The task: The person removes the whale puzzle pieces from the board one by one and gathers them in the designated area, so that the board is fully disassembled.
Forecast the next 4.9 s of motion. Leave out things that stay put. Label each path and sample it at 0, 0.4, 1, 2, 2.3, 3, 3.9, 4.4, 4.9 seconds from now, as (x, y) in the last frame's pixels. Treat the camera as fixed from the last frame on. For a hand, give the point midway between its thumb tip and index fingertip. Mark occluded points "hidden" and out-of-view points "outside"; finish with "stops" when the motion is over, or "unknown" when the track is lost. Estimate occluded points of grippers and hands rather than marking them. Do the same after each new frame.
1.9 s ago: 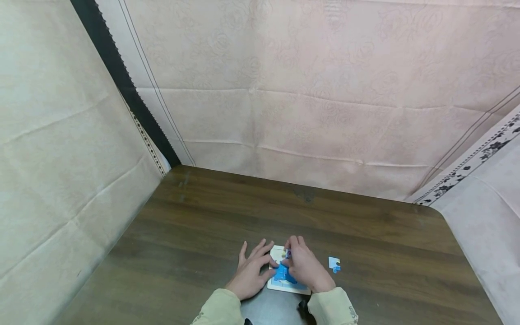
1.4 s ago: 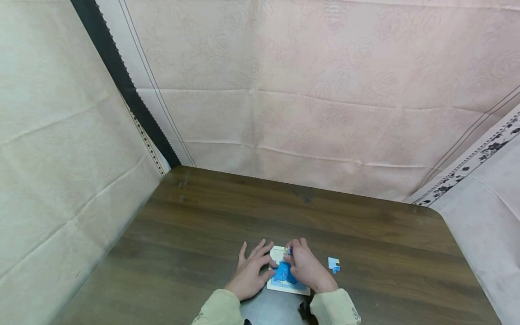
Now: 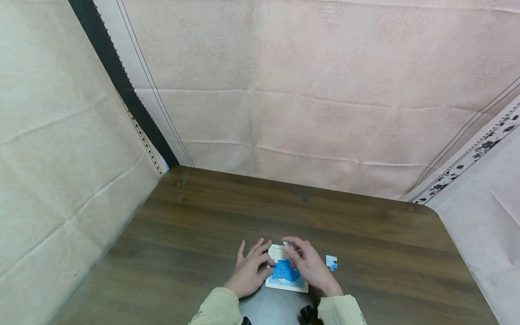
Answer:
light blue puzzle piece with pink spot: (288, 246) (289, 250) (289, 255) (331, 252) (350, 256) (359, 260) (354, 262) stops
right hand: (281, 244) (280, 247) (280, 252) (322, 249) (339, 253) (351, 257) (352, 259) stops

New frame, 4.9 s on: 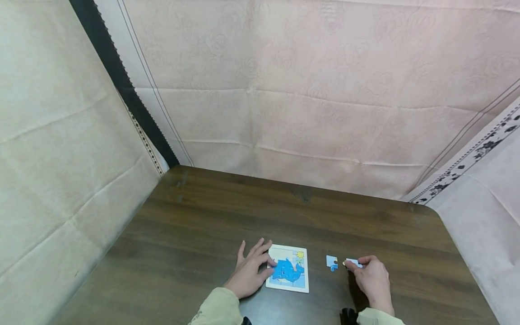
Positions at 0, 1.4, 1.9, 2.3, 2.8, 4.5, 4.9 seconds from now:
right hand: (352, 262) (354, 258) (310, 248) (294, 256) stops

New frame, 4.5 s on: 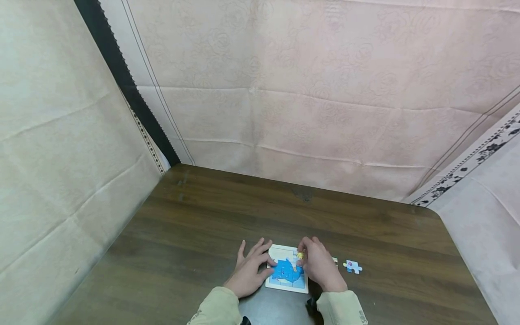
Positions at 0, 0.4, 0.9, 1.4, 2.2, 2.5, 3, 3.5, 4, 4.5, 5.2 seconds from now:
corner puzzle piece with yellow patch: (299, 255) (298, 256) (300, 256) (301, 258) (311, 256) (323, 255) (358, 256) (370, 261) (369, 267) stops
right hand: (296, 259) (296, 260) (295, 258) (297, 260) (307, 253) (320, 253) (354, 252) (368, 257) (369, 263) stops

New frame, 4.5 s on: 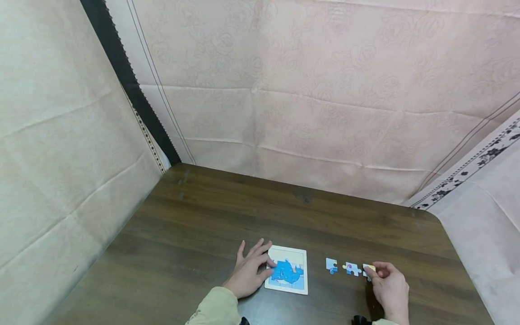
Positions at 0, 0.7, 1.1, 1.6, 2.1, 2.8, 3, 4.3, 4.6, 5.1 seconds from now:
right hand: (369, 266) (367, 267) (367, 267) (370, 271) (366, 268) (367, 267) (375, 263) (284, 264) (278, 264) (273, 267)

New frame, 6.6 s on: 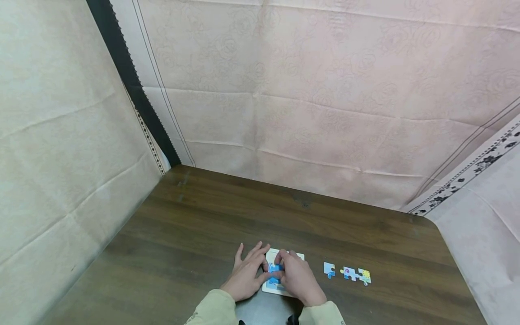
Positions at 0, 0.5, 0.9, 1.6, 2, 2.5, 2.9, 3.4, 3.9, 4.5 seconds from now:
blue whale-head edge puzzle piece: (275, 269) (274, 268) (275, 269) (278, 266) (285, 265) (293, 269) (311, 273) (339, 286) (341, 289) (333, 287)
right hand: (275, 270) (272, 269) (274, 269) (279, 262) (286, 258) (292, 262) (312, 270) (340, 284) (341, 287) (334, 286)

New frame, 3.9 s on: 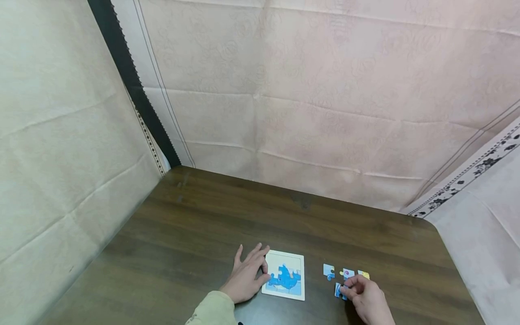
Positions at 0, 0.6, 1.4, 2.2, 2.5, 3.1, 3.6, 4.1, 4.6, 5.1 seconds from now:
blue whale-head edge puzzle piece: (340, 291) (333, 289) stops
right hand: (341, 289) (334, 287) (331, 287) (330, 286) (331, 286) (331, 286) (330, 281) (305, 272) (283, 273) (274, 272)

